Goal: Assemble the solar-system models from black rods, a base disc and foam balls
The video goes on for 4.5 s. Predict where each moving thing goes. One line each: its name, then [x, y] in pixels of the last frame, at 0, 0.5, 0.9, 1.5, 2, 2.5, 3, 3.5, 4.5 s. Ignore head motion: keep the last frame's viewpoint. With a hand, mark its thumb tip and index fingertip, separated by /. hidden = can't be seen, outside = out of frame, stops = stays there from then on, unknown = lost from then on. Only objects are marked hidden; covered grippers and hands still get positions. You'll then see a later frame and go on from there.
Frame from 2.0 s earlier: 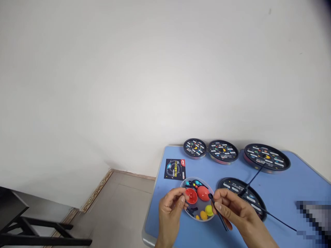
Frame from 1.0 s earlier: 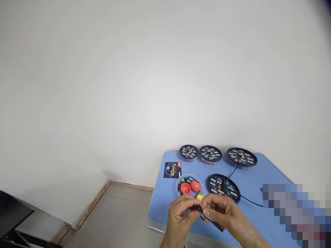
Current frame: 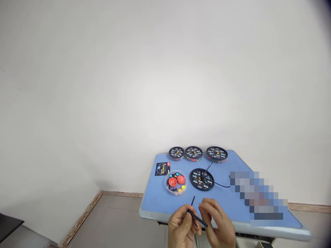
straight black connector rod with ring end: [197, 218] [201, 213] [193, 208] [192, 207] [192, 207] [192, 208] [192, 211] [195, 206] [193, 163]
thin curved black rod: [193, 202] [213, 205] [221, 201] [213, 198] [214, 198] [212, 199] [211, 201] [210, 196] [187, 154]
left hand: [190, 211]/[193, 209] [192, 210]/[194, 205] [184, 208]/[183, 203] [184, 209]/[182, 205] [184, 210]/[183, 206] [185, 212]/[184, 210] [186, 217]/[186, 213] [191, 210]/[192, 207] [197, 159]/[195, 161]
right hand: [204, 209]/[197, 204] [208, 205]/[201, 202] [215, 206]/[211, 207] [209, 202]/[205, 205] [209, 204]/[206, 206] [210, 204]/[205, 205] [205, 206]/[202, 210] [205, 198]/[203, 202] [201, 159]/[198, 157]

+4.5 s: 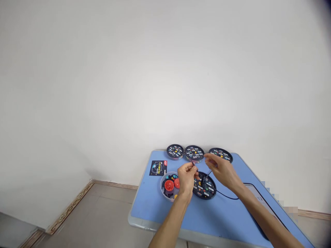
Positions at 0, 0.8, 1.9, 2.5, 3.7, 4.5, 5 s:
straight black connector rod with ring end: [197, 170] [199, 172] [198, 178] hidden [196, 175] stops
short bent black rod: hidden hidden hidden hidden [180, 175] [192, 199] [195, 211]
left hand: [201, 165]/[198, 166] [199, 164]/[196, 168] [200, 178]/[195, 173] [173, 195]/[171, 187] [155, 188]/[163, 189] [165, 185]/[169, 183] [166, 185]/[167, 187]
right hand: [206, 165]/[201, 161] [205, 175]/[201, 175] [204, 180]/[204, 186] [180, 174]/[178, 176] [180, 176]/[181, 185] [189, 197]/[191, 207] [192, 209]/[192, 217]

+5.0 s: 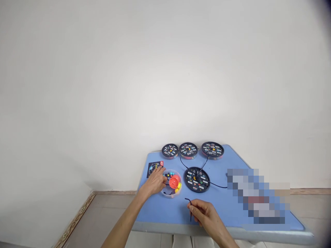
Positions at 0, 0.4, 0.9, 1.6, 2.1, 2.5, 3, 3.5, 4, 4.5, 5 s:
short bent black rod: [190, 206] [192, 206] [191, 206] [200, 215] [203, 234] [205, 247] outside outside [207, 239] [207, 241] [213, 240]
straight black connector rod with ring end: hidden hidden [163, 174] [181, 207] [193, 235] [189, 245] [185, 244] [185, 238] outside outside outside
left hand: [164, 185]/[165, 186] [165, 183]/[167, 183] [160, 176]/[164, 177] [182, 208]/[187, 212] [188, 238]/[193, 243] outside/[189, 241] [179, 246]/[171, 223] [182, 246]/[188, 232] outside/[183, 246] outside outside/[189, 242]
right hand: [187, 204]/[189, 212] [187, 205]/[192, 215] [188, 204]/[191, 214] [197, 212]/[195, 216] [199, 229]/[192, 226] [202, 243]/[197, 240] outside outside/[193, 247] [204, 243]/[199, 243] [202, 245]/[199, 247] [202, 247]/outside

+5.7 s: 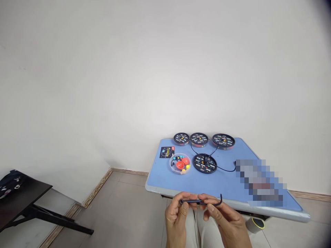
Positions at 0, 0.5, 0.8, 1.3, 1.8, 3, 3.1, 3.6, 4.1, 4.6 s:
short bent black rod: [218, 203] [217, 201] [218, 200] [223, 203] [221, 202] [218, 200] [218, 200] [223, 194] [219, 184] [213, 165]
straight black connector rod with ring end: [190, 201] [192, 202] [193, 202] [189, 201] [191, 201] [194, 201] [194, 202] [199, 193] [206, 174] [205, 159]
left hand: [186, 200]/[191, 196] [189, 201]/[193, 198] [189, 204]/[189, 198] [180, 199]/[182, 198] [181, 199]/[184, 199] [187, 200]/[188, 201] [187, 199]/[188, 200] [194, 191]/[197, 191] [206, 168]/[207, 168] [202, 157]/[202, 156]
right hand: [208, 203]/[204, 202] [209, 203]/[205, 203] [210, 203]/[207, 203] [212, 204]/[211, 206] [210, 202]/[210, 205] [209, 200]/[205, 204] [207, 199]/[206, 204] [211, 193]/[211, 194] [211, 179]/[205, 176] [209, 161]/[204, 156]

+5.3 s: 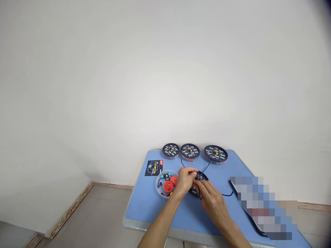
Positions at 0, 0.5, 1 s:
left hand: [195, 173]/[200, 172] [197, 178]/[201, 178] [196, 182]/[201, 181]
right hand: [202, 186]/[192, 181] [196, 187]/[192, 187] [197, 191]/[191, 189]

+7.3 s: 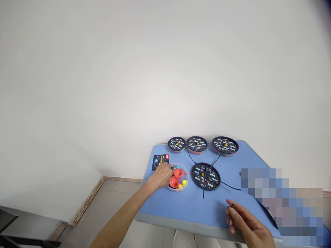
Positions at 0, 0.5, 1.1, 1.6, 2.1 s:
small bent black rod: [231, 206] [234, 205] [228, 220] [221, 229] [216, 231]
short black connector rod: hidden [171, 171] [193, 225] [201, 239] [199, 240]
left hand: [167, 175]/[169, 178] [166, 172]/[172, 173] [194, 228]/[197, 220] [201, 241]/[203, 233] [202, 240]/[207, 241]
right hand: [230, 208]/[227, 203] [233, 205]/[228, 213] [230, 215]/[227, 217] [223, 225]/[217, 231] [215, 230]/[212, 238]

